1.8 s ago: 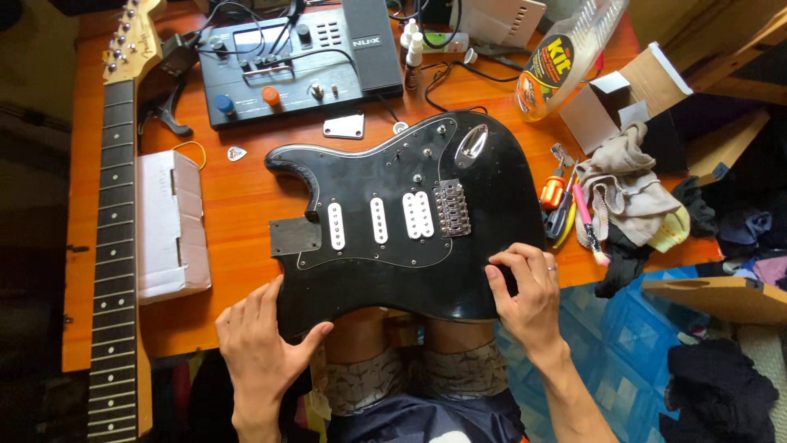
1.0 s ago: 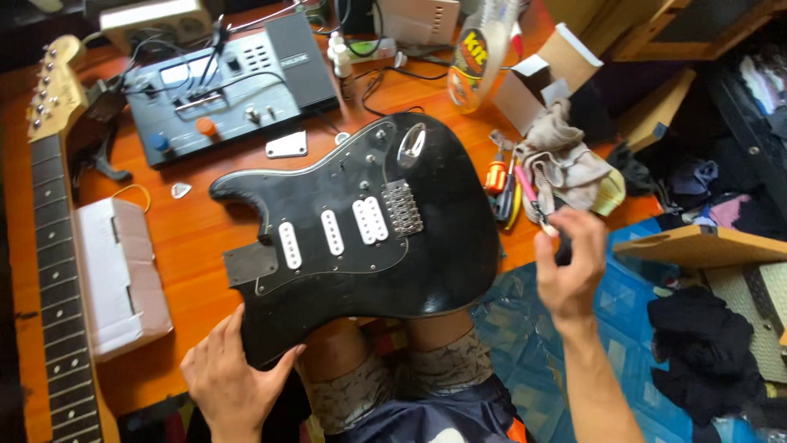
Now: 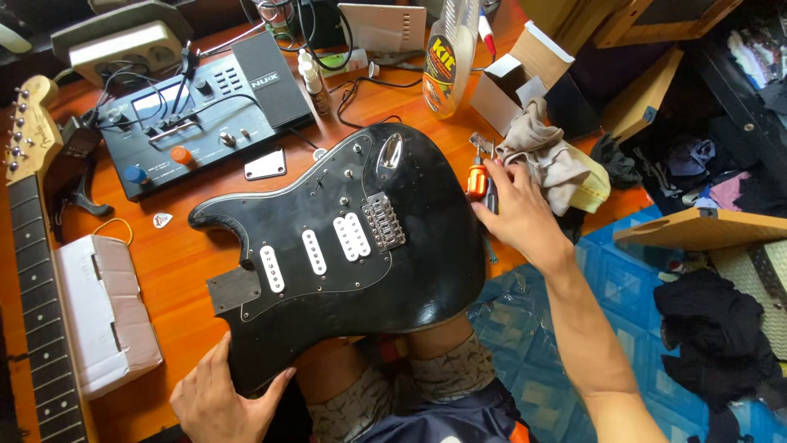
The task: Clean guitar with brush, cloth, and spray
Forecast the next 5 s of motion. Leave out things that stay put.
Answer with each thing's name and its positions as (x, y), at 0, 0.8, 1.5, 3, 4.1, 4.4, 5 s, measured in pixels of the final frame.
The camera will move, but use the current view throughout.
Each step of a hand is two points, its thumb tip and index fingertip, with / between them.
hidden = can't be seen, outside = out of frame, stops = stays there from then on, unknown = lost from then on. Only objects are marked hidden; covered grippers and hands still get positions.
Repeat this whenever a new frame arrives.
bunch of hand tools with orange, yellow and pink handles: (486, 185) (479, 159) (474, 131) (485, 145) stops
beige rag: (545, 154) (545, 155) (539, 136) stops
right hand: (474, 206)/(488, 162) (474, 187)/(468, 152) (472, 158)/(463, 122) (437, 275)/(432, 241) (448, 284)/(439, 253) (471, 242)/(470, 221) (488, 206)/(485, 190)

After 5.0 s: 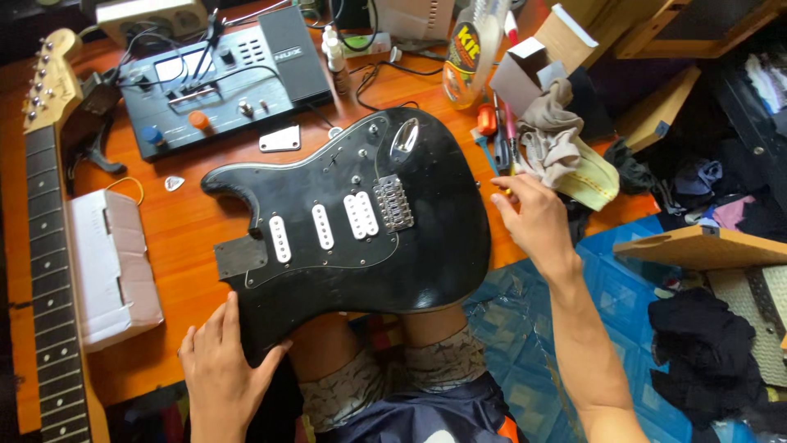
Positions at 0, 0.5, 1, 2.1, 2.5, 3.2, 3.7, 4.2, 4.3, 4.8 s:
left hand: (284, 344)/(232, 294) (287, 340)/(241, 290) (286, 319)/(250, 276) (286, 311)/(249, 273) (286, 311)/(248, 273) (267, 308)/(253, 282) (238, 333)/(232, 306) (196, 352)/(194, 326) (184, 354)/(187, 331) (173, 350)/(176, 331)
right hand: (495, 197)/(494, 181) (496, 190)/(493, 174) (473, 173)/(471, 156) (415, 144)/(410, 114) (386, 151)/(375, 128) (509, 190)/(504, 166) (501, 222)/(500, 200) (511, 231)/(509, 209) (513, 229)/(512, 208) (531, 192)/(527, 169)

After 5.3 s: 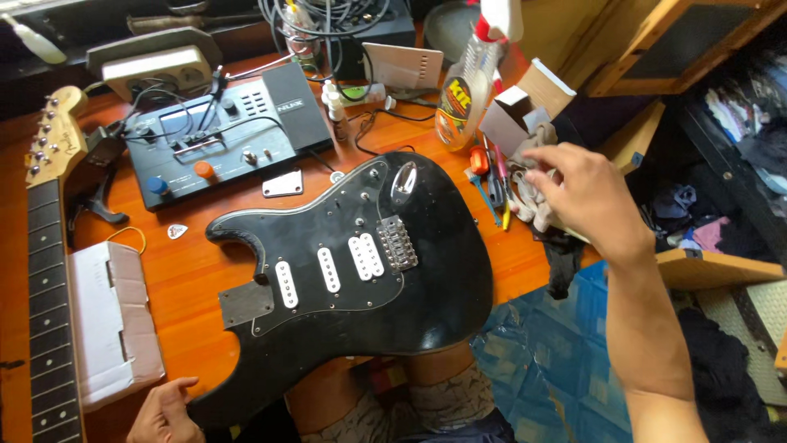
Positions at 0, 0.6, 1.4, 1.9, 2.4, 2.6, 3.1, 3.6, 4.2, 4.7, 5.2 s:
small brown spray bottle with white nozzle: (338, 118) (338, 118) (340, 103) (453, 217) (461, 253) (479, 250) (584, 252) (611, 202) (578, 207) (447, 298) (554, 198)
left hand: (166, 385)/(194, 379) (171, 379)/(189, 384) (170, 384)/(191, 394) (164, 391)/(191, 393) (165, 388)/(192, 390) (166, 390)/(192, 391) (164, 386)/(191, 388) (167, 388)/(193, 388) (164, 393)/(190, 393) (149, 402)/(177, 396) (149, 403)/(178, 394)
right hand: (528, 176)/(520, 154) (431, 180)/(429, 178) (334, 112)/(342, 110) (440, 221)/(438, 204) (452, 254)/(434, 234) (469, 255)/(454, 234) (575, 251)/(570, 237) (605, 201)/(597, 176) (569, 217)/(567, 175) (420, 308)/(413, 289) (539, 200)/(538, 176)

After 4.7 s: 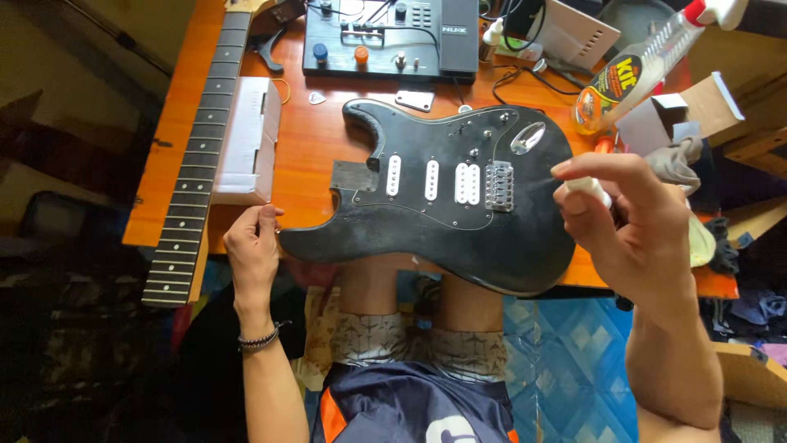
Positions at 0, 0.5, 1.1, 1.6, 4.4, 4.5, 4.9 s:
small brown spray bottle with white nozzle: (587, 201) (710, 175) (688, 167) (568, 100) (532, 73) stops
yellow cloth: (700, 242) (700, 242) (700, 242) (700, 242) (700, 242) (700, 242) (728, 202)
left hand: (269, 205)/(282, 217) (269, 206)/(284, 215) (311, 300)/(281, 281) (350, 317)/(326, 296) unknown
right hand: (568, 191)/(566, 175) (702, 164)/(710, 144) (672, 172)/(680, 140) (548, 96)/(547, 71) (707, 217)/(706, 221) (728, 209)/(735, 216) (734, 202)/(753, 206)

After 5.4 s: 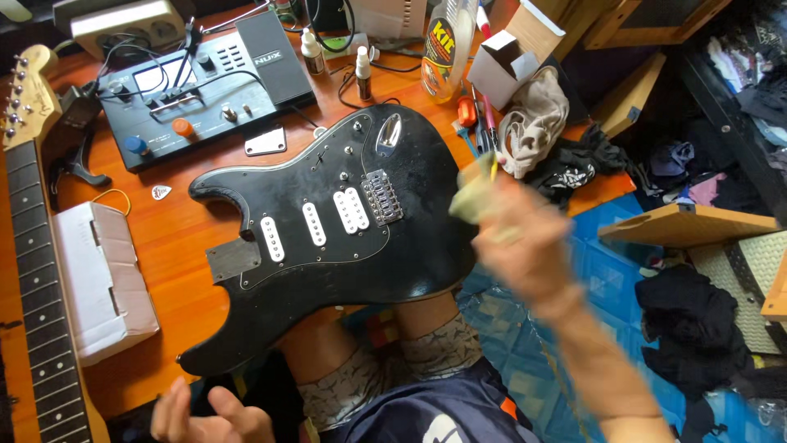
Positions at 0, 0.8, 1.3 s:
yellow cloth: (477, 197) (446, 275) (443, 263)
left hand: (214, 394)/(182, 393) (419, 292)/(409, 251) (446, 278)/(423, 249)
right hand: (485, 224)/(493, 181) (480, 258)/(473, 245) (482, 259)/(468, 242)

